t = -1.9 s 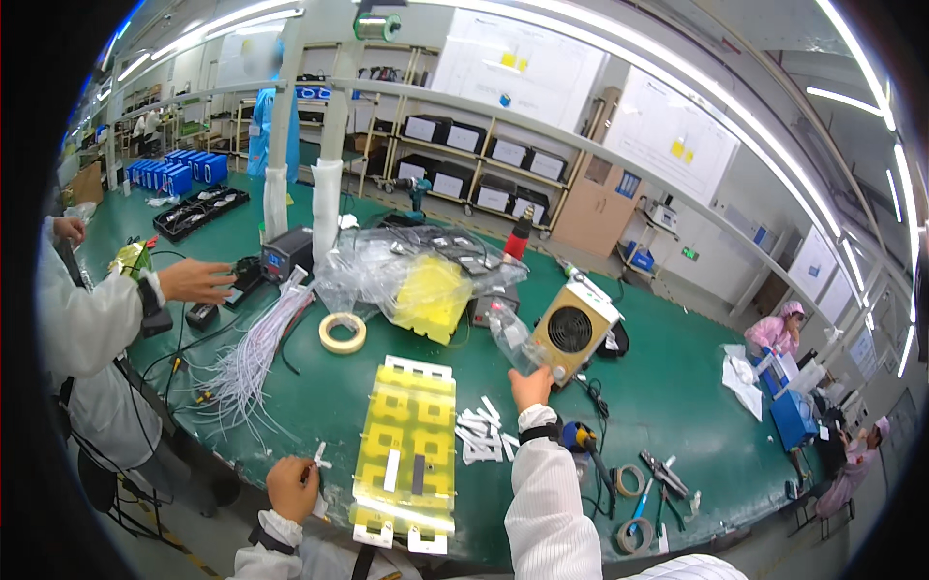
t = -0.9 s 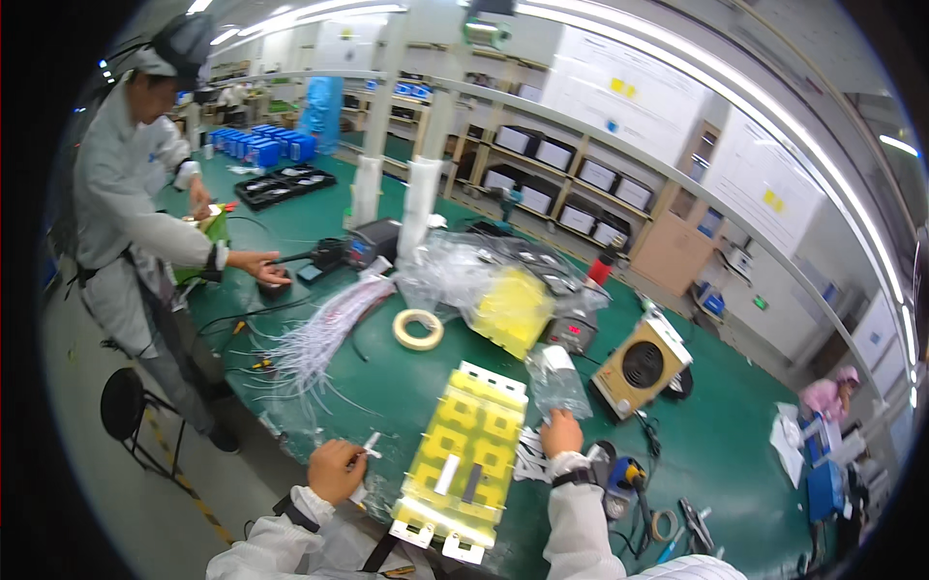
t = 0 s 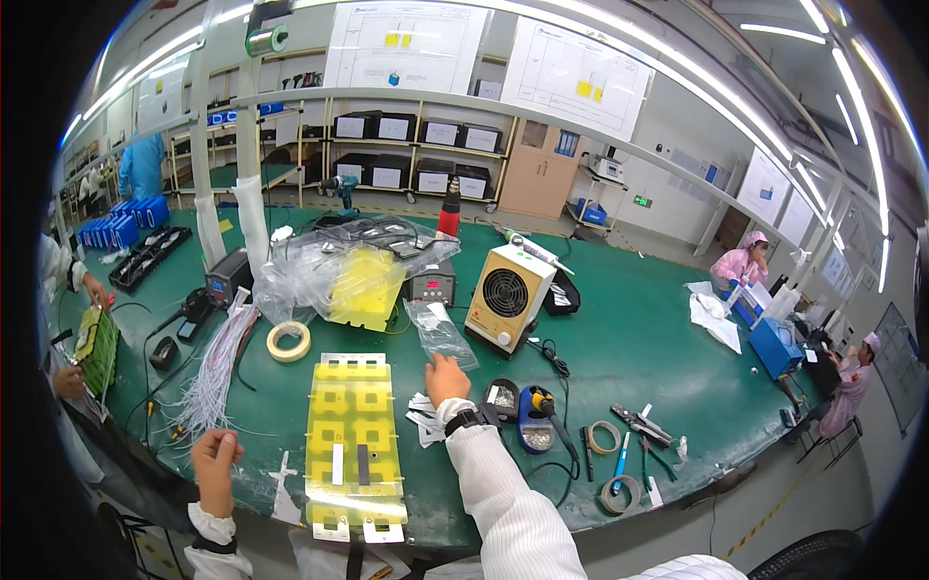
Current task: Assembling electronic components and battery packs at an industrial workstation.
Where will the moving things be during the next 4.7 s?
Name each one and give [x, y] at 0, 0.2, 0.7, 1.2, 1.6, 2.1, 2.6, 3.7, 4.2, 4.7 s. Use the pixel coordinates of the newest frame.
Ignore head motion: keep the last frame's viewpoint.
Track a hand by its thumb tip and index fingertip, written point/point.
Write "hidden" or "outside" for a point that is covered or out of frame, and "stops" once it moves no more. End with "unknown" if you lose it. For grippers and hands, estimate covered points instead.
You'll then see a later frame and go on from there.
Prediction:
small clear plastic bag: [440, 335] [440, 335] [443, 341] [451, 349] [455, 359] [460, 359] [443, 353] [441, 340] [451, 328] [451, 328]
left hand: [229, 436]/[233, 437] [252, 420]/[257, 416] [416, 379]/[435, 367] [420, 369]/[419, 364] [436, 367]/[422, 358] [433, 377]/[426, 371] [421, 373]/[416, 369] [429, 380]/[428, 364] [441, 373]/[453, 354] outside
right hand: [429, 367]/[434, 360] [433, 363]/[437, 358] [430, 367]/[433, 357] [442, 383]/[444, 374] [456, 397]/[467, 382] [492, 422]/[498, 412] [440, 382]/[445, 366] [480, 404]/[481, 400] [471, 421]/[470, 413] [479, 418]/[479, 411]

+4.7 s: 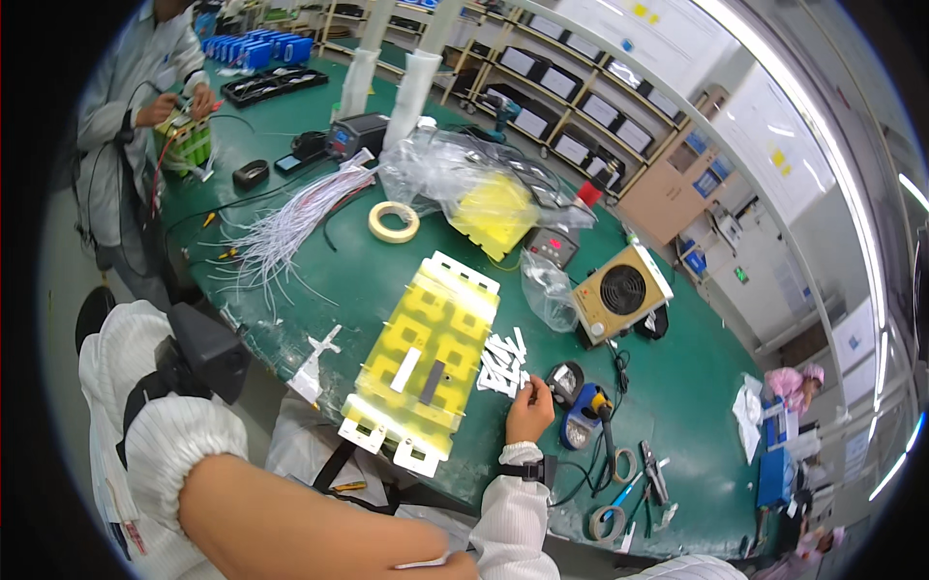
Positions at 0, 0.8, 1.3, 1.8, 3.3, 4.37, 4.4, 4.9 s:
white adhesive backing strip: [406, 368] [406, 368] hidden hidden [403, 388] [401, 378] [401, 377] [497, 305]
left hand: outside [230, 347]/[219, 296] [356, 457]/[390, 278] [362, 386]/[272, 78] [336, 360]/[333, 360] stops
right hand: [529, 387]/[532, 380] [529, 395]/[531, 390] [539, 390]/[541, 385] [525, 388]/[528, 383] [420, 395]/[424, 386] [416, 399]/[417, 389] [416, 401]/[416, 391] [511, 316]/[514, 307]

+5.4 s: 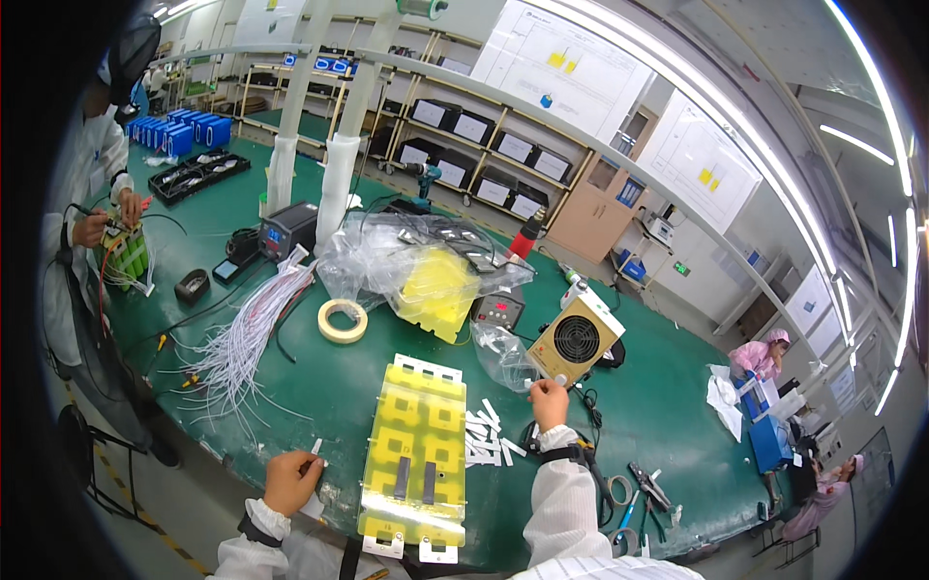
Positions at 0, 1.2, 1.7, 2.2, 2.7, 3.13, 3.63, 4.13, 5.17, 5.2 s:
silver battery management board with black wires: hidden hidden hidden hidden [503, 276] [484, 268] [500, 252] [456, 248] [374, 493] [373, 490]
left hand: [320, 465]/[315, 464] [310, 474]/[308, 475] [324, 472]/[319, 471] [324, 476]/[319, 477] [315, 483]/[311, 485] [262, 560]/[259, 561] [265, 558]/[262, 561] [282, 432]/[293, 436] [363, 502]/[353, 479] [366, 501]/[358, 477]
right hand: [534, 383]/[533, 387] [450, 541]/[441, 511] [454, 523]/[449, 505] [537, 324]/[532, 333] [504, 288]/[509, 285] [475, 281]/[490, 274] [496, 249]/[497, 253] [495, 262]/[465, 249] [408, 501]/[405, 477] [411, 496]/[407, 474]

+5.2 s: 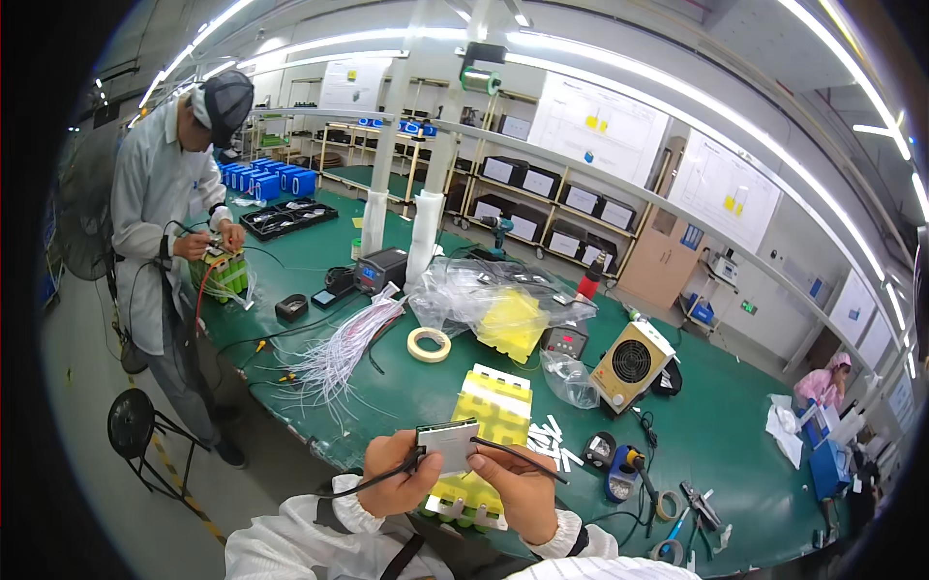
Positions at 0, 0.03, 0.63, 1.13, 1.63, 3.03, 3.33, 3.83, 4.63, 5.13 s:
silver battery management board with black wires: [447, 447] [447, 446] [485, 425] [447, 452] [419, 452] [427, 487] [449, 544] [476, 504] [488, 450] [485, 454]
left hand: [436, 455]/[431, 437] [439, 455]/[436, 436] [472, 420]/[481, 418] [428, 451]/[441, 434] [395, 447]/[400, 435] [410, 474]/[418, 478] [425, 540]/[443, 546] [455, 513]/[458, 494] [473, 448]/[472, 427] [470, 452]/[467, 441]
right hand: [473, 461]/[473, 444] [476, 459]/[475, 443] [505, 437]/[493, 426] [453, 476]/[479, 441] [432, 484]/[456, 453] [446, 512]/[450, 488] [481, 573]/[472, 564] [485, 523]/[492, 507] [508, 454]/[506, 468] [507, 455]/[508, 472]

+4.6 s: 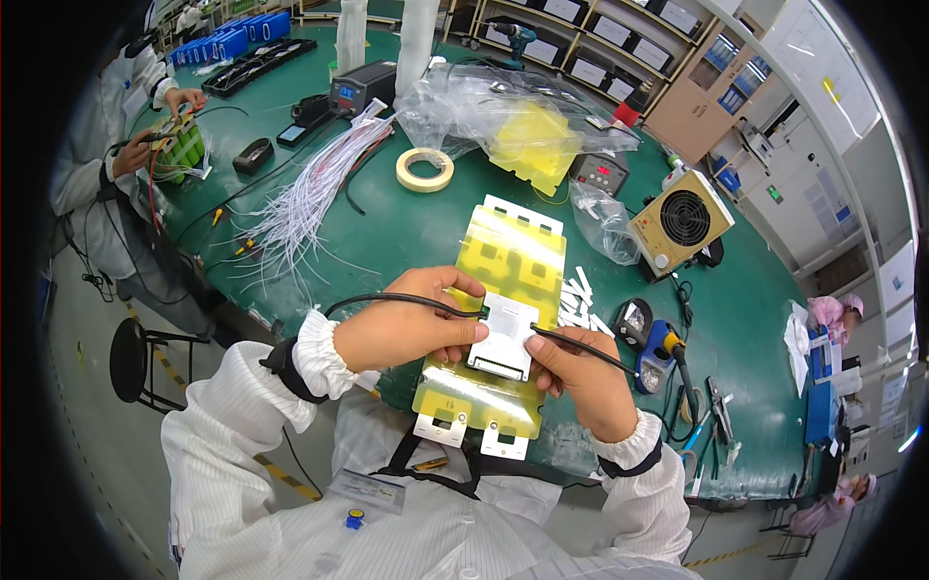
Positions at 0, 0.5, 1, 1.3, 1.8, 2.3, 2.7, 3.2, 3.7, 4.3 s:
silver battery management board with black wires: [505, 336] [501, 341] [500, 342] [499, 345] [498, 347] [496, 347] [494, 350] [486, 345] [491, 348] [494, 348]
left hand: [484, 333]/[482, 293] [479, 337]/[475, 314] [477, 337]/[473, 324] [476, 339]/[474, 326] [474, 344]/[472, 328] [473, 342]/[470, 328] [468, 343]/[468, 330] [459, 337]/[456, 327] [464, 338]/[461, 327] [467, 340]/[466, 329]

